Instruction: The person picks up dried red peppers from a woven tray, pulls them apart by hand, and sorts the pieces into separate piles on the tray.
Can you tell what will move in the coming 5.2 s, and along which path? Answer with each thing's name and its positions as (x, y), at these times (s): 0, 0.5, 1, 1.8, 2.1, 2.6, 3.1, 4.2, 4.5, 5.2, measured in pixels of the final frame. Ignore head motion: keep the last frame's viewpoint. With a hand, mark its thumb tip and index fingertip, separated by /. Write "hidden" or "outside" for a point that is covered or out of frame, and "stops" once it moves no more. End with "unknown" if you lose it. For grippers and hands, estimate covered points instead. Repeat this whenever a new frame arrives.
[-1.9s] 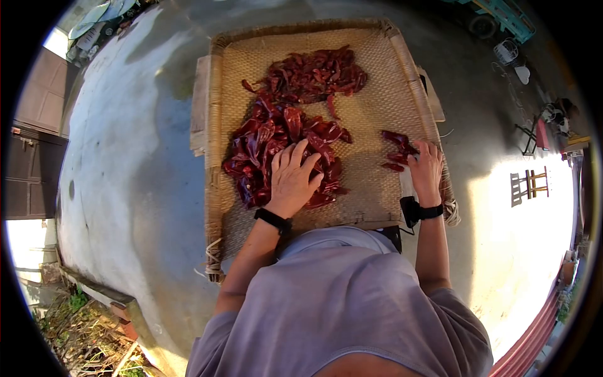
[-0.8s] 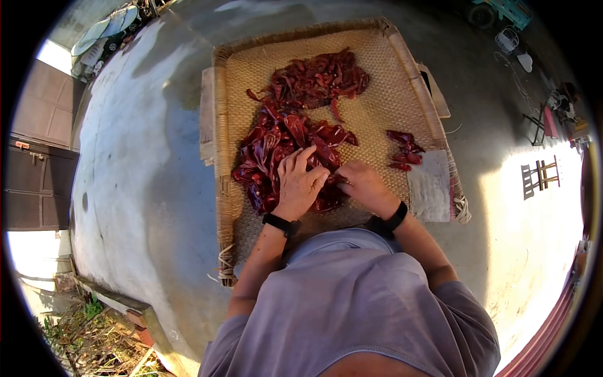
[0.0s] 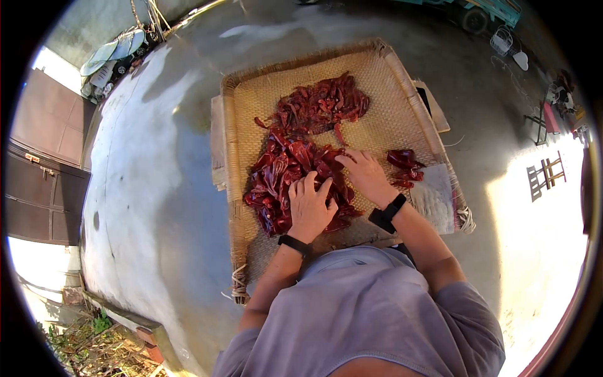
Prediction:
glossy tapered red dried pepper: (336, 156) (361, 166) (354, 174) (381, 159) hidden hidden hidden hidden hidden hidden
wrinkled red dried pepper: hidden hidden hidden (333, 154) (351, 163) (359, 170) hidden hidden hidden hidden
dark red dried pepper: hidden hidden hidden hidden hidden hidden hidden (334, 155) (337, 161) (405, 150)
right hand: (352, 171)/(341, 158) (361, 172)/(360, 161) (359, 171)/(358, 169) (346, 159)/(337, 144) (362, 172)/(359, 155) (371, 173)/(368, 160) (356, 160)/(354, 148) (347, 160)/(345, 146) (342, 169)/(338, 154) (407, 154)/(406, 142)

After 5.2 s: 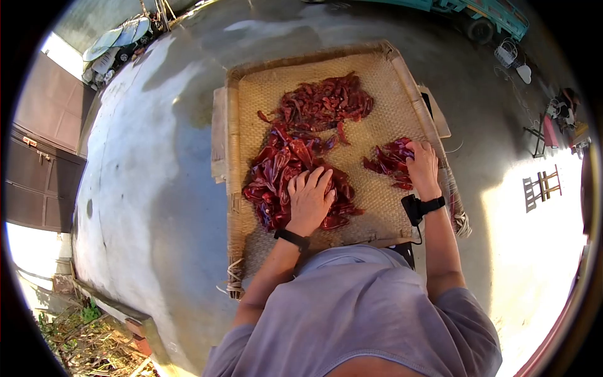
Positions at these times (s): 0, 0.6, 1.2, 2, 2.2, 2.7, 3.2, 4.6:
slender red dried pepper: hidden (325, 147) (335, 174) (382, 167) (383, 169) (383, 169) (383, 169) hidden
curved red dried pepper: hidden hidden hidden hidden (336, 187) (428, 168) stops
long red dried pepper: hidden hidden hidden hidden hidden (317, 182) (349, 184) hidden
left hand: (331, 193)/(328, 171) (331, 193)/(328, 172) (332, 185)/(324, 176) (324, 184)/(321, 175) (330, 191)/(329, 175) (312, 189)/(316, 171) (339, 188)/(336, 181) (289, 135)/(289, 123)
right hand: (409, 157)/(408, 145) (336, 154)/(328, 142) (339, 176)/(338, 177) (379, 174)/(381, 158) (344, 196)/(338, 174) (426, 170)/(436, 156) (356, 191)/(353, 181) (300, 218)/(296, 195)

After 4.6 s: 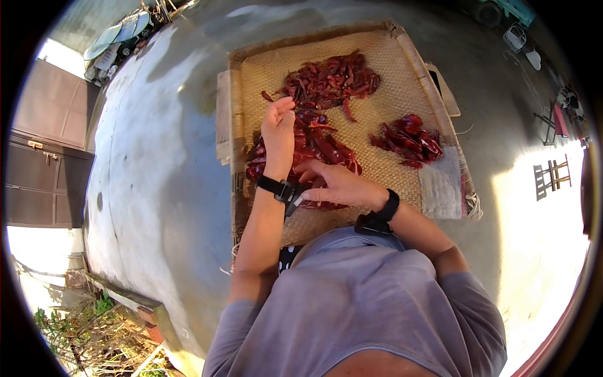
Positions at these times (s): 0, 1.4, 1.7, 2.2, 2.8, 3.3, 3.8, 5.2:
orange-red dried pepper: hidden hidden hidden hidden (328, 148) (414, 125) (411, 120) (411, 120)
left hand: (291, 112)/(291, 99) (387, 183)/(382, 180) (382, 176)/(378, 180) (330, 152)/(324, 150) (314, 140)/(319, 144) (315, 159)/(317, 149) (319, 163)/(319, 155) (330, 143)/(332, 132)
right hand: (304, 195)/(300, 172) (380, 109)/(374, 109) (356, 139)/(353, 128) (333, 131)/(328, 122) (342, 157)/(339, 150) (422, 137)/(427, 129) (350, 173)/(345, 159) (379, 142)/(380, 131)

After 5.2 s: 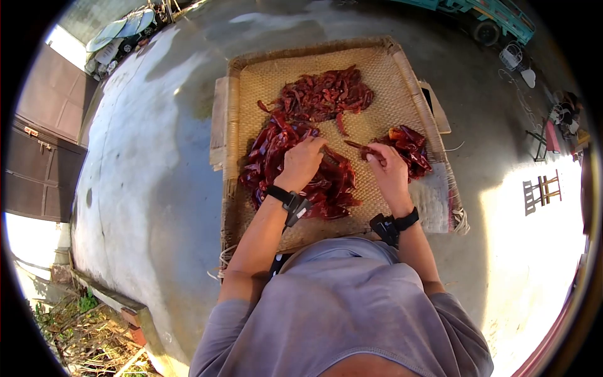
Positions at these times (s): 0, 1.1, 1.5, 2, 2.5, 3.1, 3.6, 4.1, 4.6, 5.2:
narrow dark red dried pepper: hidden hidden (334, 155) (332, 151) (364, 170) (416, 162) (420, 161) hidden hidden hidden
long dark red dried pepper: hidden hidden hidden hidden hidden (345, 161) (359, 162) (420, 163) (421, 163) hidden
small dark red dried pepper: hidden hidden hidden hidden hidden hidden hidden hidden (336, 175) (381, 142)
left hand: (321, 155)/(325, 145) (327, 172)/(333, 160) (330, 160)/(329, 153) (330, 154)/(330, 146) (362, 175)/(362, 166) (337, 169)/(340, 162) (351, 162)/(350, 154) (327, 182)/(328, 169) (329, 187)/(325, 170) (335, 196)/(331, 184)
right hand: (370, 156)/(371, 146) (412, 149)/(416, 140) (365, 172)/(370, 153) (384, 172)/(390, 151) (368, 176)/(369, 161) (415, 165)/(418, 158) (358, 173)/(365, 152) (416, 166)/(420, 152) (344, 180)/(342, 170) (386, 144)/(386, 133)

